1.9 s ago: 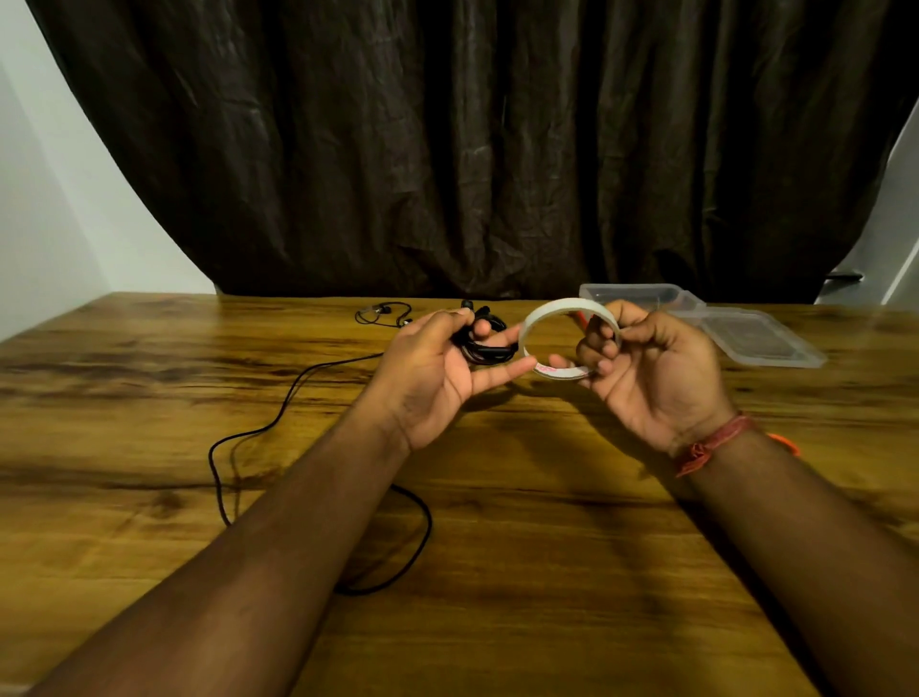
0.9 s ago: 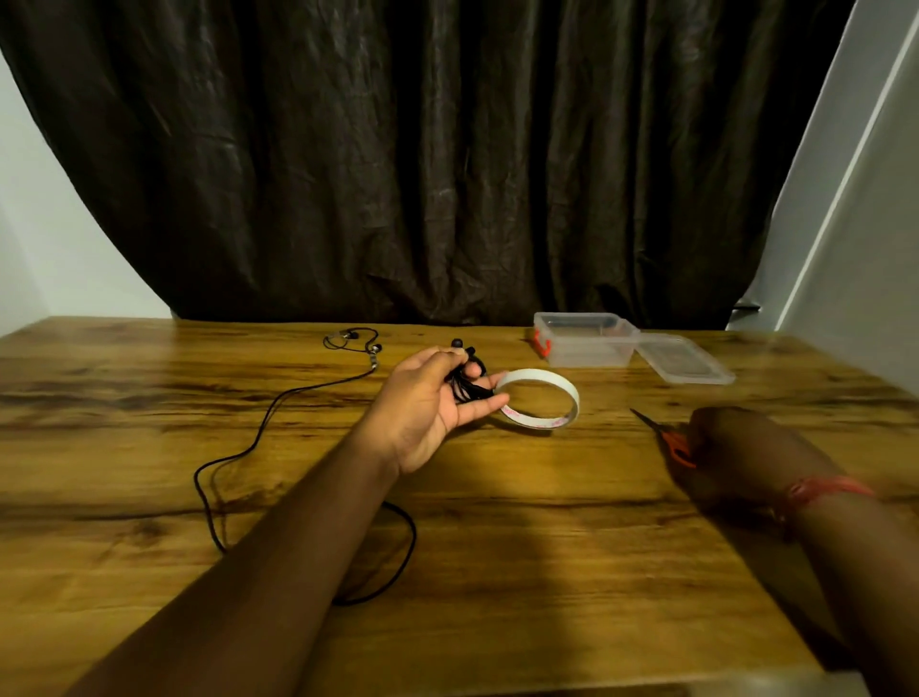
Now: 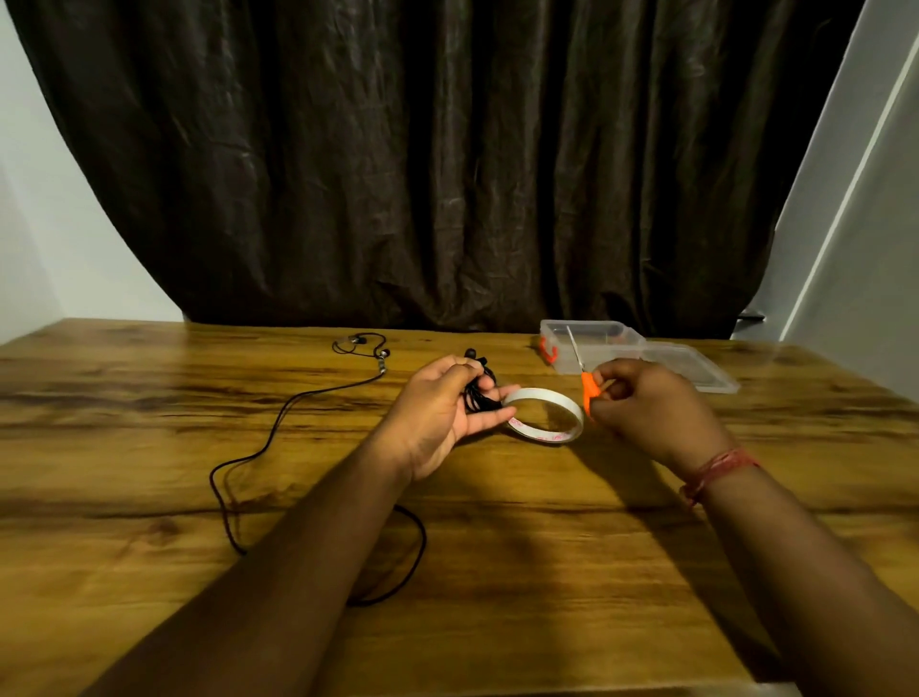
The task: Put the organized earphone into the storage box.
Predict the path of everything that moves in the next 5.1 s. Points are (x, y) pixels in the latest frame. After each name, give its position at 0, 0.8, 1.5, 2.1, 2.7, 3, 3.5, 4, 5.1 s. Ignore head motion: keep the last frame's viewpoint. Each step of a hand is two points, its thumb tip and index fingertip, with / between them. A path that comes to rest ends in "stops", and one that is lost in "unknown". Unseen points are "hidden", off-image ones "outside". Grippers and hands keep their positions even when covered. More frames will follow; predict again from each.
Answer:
coiled black earphones: (480, 387) (465, 376) (465, 373) (466, 369) (460, 367) (462, 370) (466, 375) (488, 386) (493, 397)
roll of clear tape: (543, 415) (537, 385) (540, 377) (542, 375) (533, 370) (529, 393) (536, 402) (563, 431) (625, 459)
orange-handled scissors: (589, 381) (488, 418) (498, 407) (493, 400) (496, 429) (616, 475) (691, 466) stops
left hand: (479, 366)/(487, 373) (463, 352)/(467, 357) (459, 350)/(463, 349) (457, 347)/(463, 350) (454, 346)/(459, 350) (455, 348)/(457, 353) (461, 354)/(463, 359) (484, 362)/(490, 370) (491, 369)/(495, 388)
right hand: (591, 405)/(585, 386) (482, 422)/(450, 413) (499, 396)/(452, 412) (486, 388)/(456, 401) (490, 449)/(470, 438) (614, 493)/(629, 482) (701, 462)/(710, 462) (566, 433)/(562, 438) (533, 363)/(527, 368)

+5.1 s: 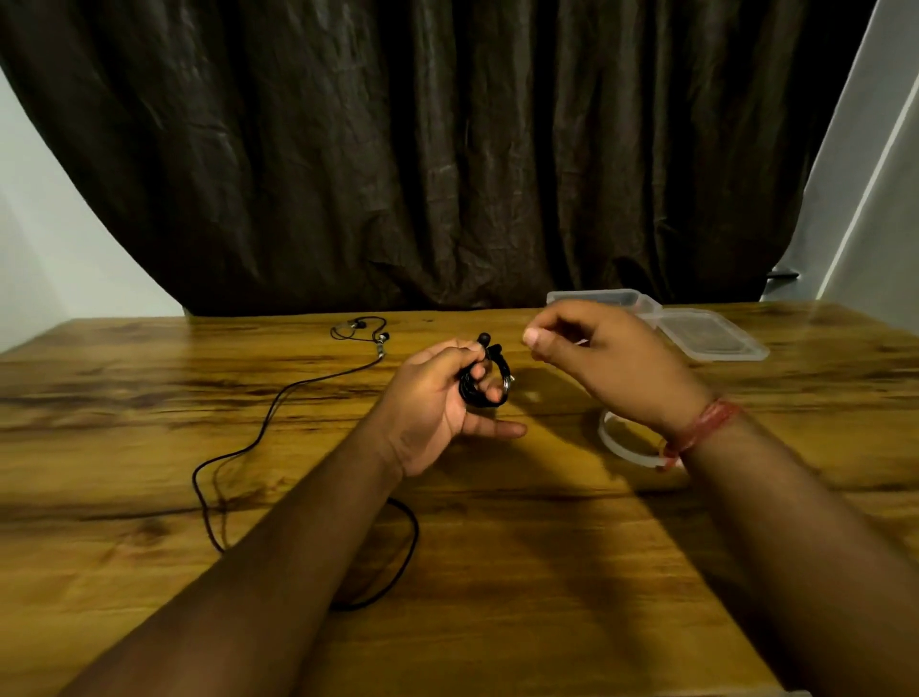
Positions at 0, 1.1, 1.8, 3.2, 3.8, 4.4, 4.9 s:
coiled black earphones: (485, 378) (486, 391) (500, 378) (491, 378) (500, 365) (509, 383) (503, 381)
left hand: (483, 347)/(487, 368) (496, 371)/(509, 387) (488, 367)/(492, 356) (494, 367)/(498, 379) (485, 355)/(494, 362) (496, 363)/(503, 372) (498, 367)/(504, 376)
right hand: (526, 338)/(521, 344) (525, 385)/(512, 374) (525, 360)/(526, 357) (505, 377)/(498, 372) (529, 354)/(527, 335) (535, 350)/(527, 352) (512, 380)/(512, 377)

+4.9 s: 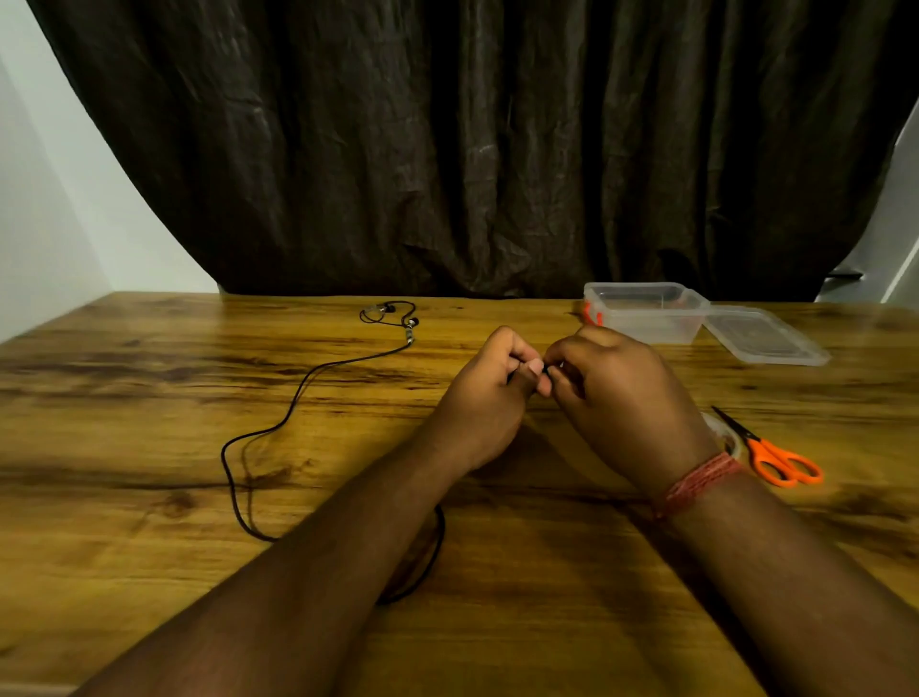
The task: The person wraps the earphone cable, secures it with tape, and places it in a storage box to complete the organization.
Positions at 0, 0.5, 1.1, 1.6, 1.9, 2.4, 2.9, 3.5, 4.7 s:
coiled black earphones: (540, 374) (525, 368) (537, 361) (536, 351) (536, 345) (539, 342) (540, 339) (546, 341) (552, 358)
left hand: (535, 358)/(540, 369) (525, 335)/(521, 350) (527, 329)/(521, 331) (526, 328)/(525, 322) (526, 325)/(526, 320) (524, 322)/(525, 320) (526, 324)/(527, 319) (529, 323)/(530, 321) (534, 341)/(543, 338)
right hand: (550, 373)/(549, 370) (536, 380)/(522, 363) (546, 374)/(540, 339) (571, 333)/(574, 311) (562, 348)/(557, 330) (563, 325)/(548, 350) (551, 346)/(535, 330) (547, 358)/(538, 331) (541, 385)/(540, 356)

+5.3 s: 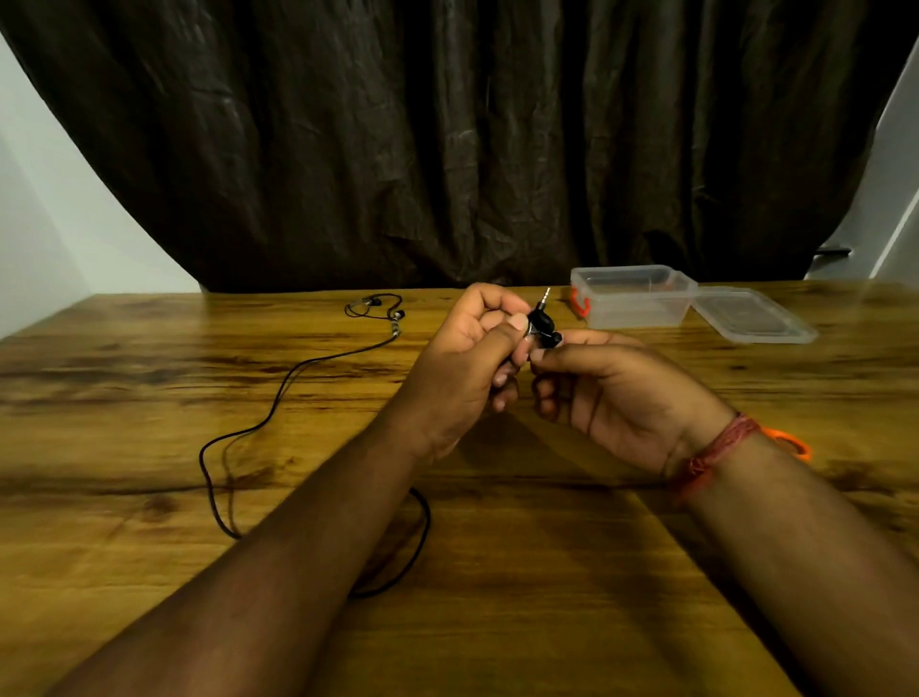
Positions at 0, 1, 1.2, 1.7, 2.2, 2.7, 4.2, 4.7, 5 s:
left hand: (521, 317)/(526, 310) (531, 324)/(546, 321) (533, 323)/(549, 320) (524, 303)/(529, 320) (520, 300)/(526, 315) (525, 312)/(536, 315) (519, 319)/(523, 307) (530, 320)/(527, 307) (540, 322)/(536, 310)
right hand: (530, 361)/(514, 354) (542, 334)/(544, 334) (543, 339)/(553, 339) (536, 332)/(541, 349) (535, 336)/(550, 344) (540, 342)/(558, 349) (554, 332)/(571, 317) (543, 329)/(557, 321) (547, 331)/(575, 317)

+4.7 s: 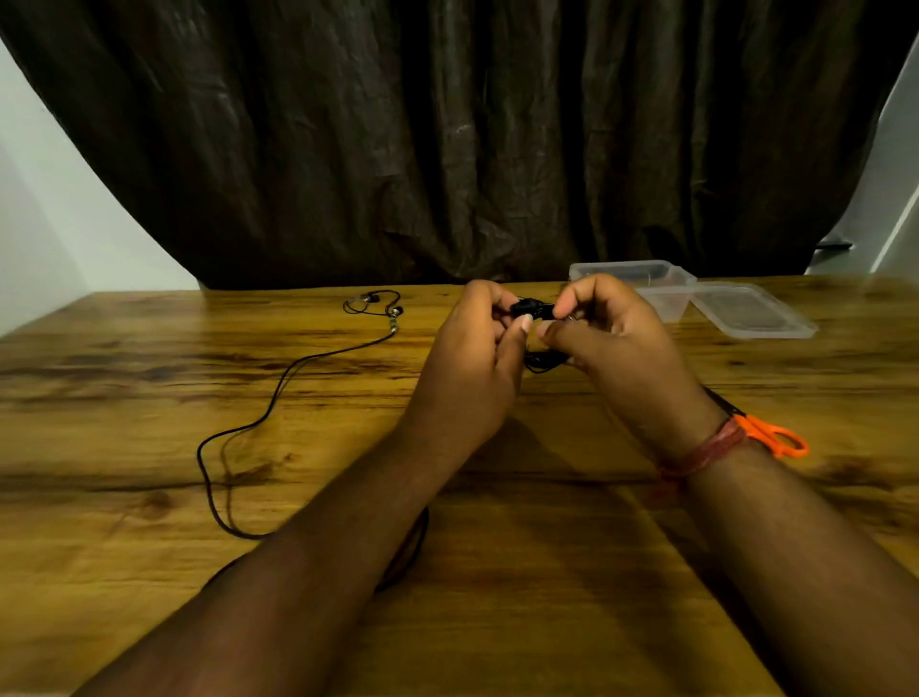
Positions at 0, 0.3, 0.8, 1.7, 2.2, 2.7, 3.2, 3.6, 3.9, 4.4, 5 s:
coiled black earphones: (538, 332) (553, 330) (561, 347) (558, 351) (566, 364) (564, 361) (553, 359) (557, 370) (562, 370) (560, 372) (550, 372)
left hand: (526, 315)/(523, 302) (536, 318)/(532, 305) (548, 328)/(550, 317) (542, 330)/(543, 319) (551, 348)/(554, 335) (552, 343)/(553, 326) (530, 338)/(538, 319) (539, 336)/(537, 278) (540, 333)/(552, 306) (535, 335)/(546, 298) (542, 356)/(520, 332)
right hand: (539, 325)/(553, 316) (543, 326)/(571, 312) (543, 344)/(547, 319) (541, 347)/(545, 310) (546, 344)/(548, 330) (548, 342)/(560, 311) (534, 342)/(536, 316) (538, 314)/(538, 337) (546, 309)/(547, 332) (543, 313)/(549, 333) (534, 322)/(536, 335)

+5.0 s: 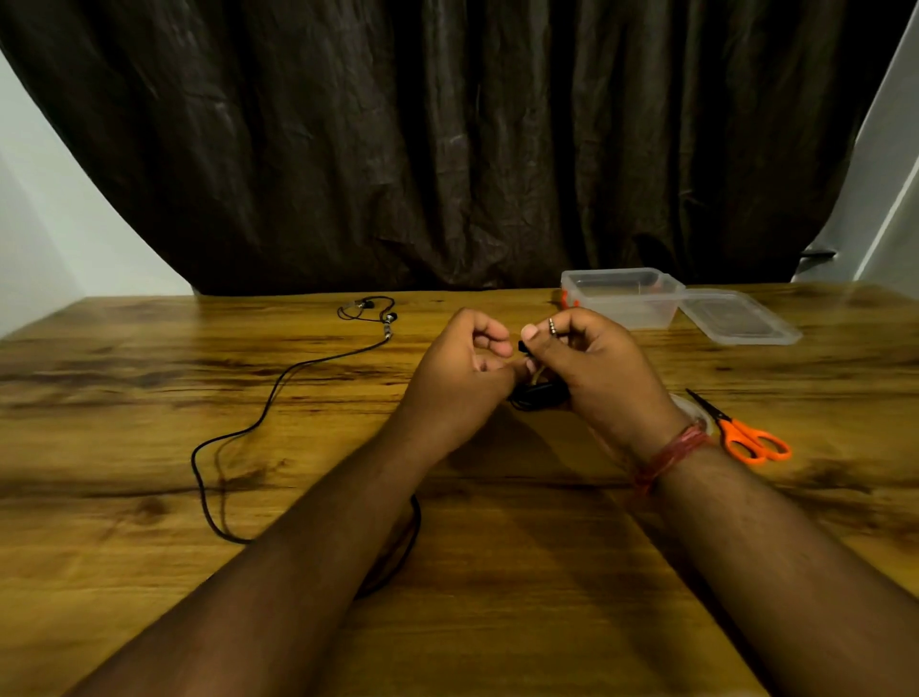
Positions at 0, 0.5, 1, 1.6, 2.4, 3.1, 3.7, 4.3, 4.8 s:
coiled black earphones: (540, 378) (524, 379) (516, 408) (514, 411) (514, 411) (514, 411) (514, 411) (514, 411) hidden
black earphones with silver buds: (271, 394) (271, 394) (271, 394) (271, 394) (306, 432) (366, 423) (420, 369) (404, 360) (397, 362)
left hand: (532, 362)/(511, 339) (513, 367)/(503, 362) (501, 393)/(505, 391) (481, 344)/(487, 336) (279, 400)/(288, 398) (322, 464)/(343, 496) (446, 340)/(463, 355) (396, 307)/(418, 315) (397, 315)/(416, 305)
right hand: (524, 329)/(526, 342) (528, 354)/(527, 332) (530, 391)/(535, 395) (558, 342)/(555, 344) (295, 604)/(306, 554) (451, 337)/(432, 349) (475, 297)/(463, 305) (444, 345)/(438, 343) (398, 368)/(400, 367)

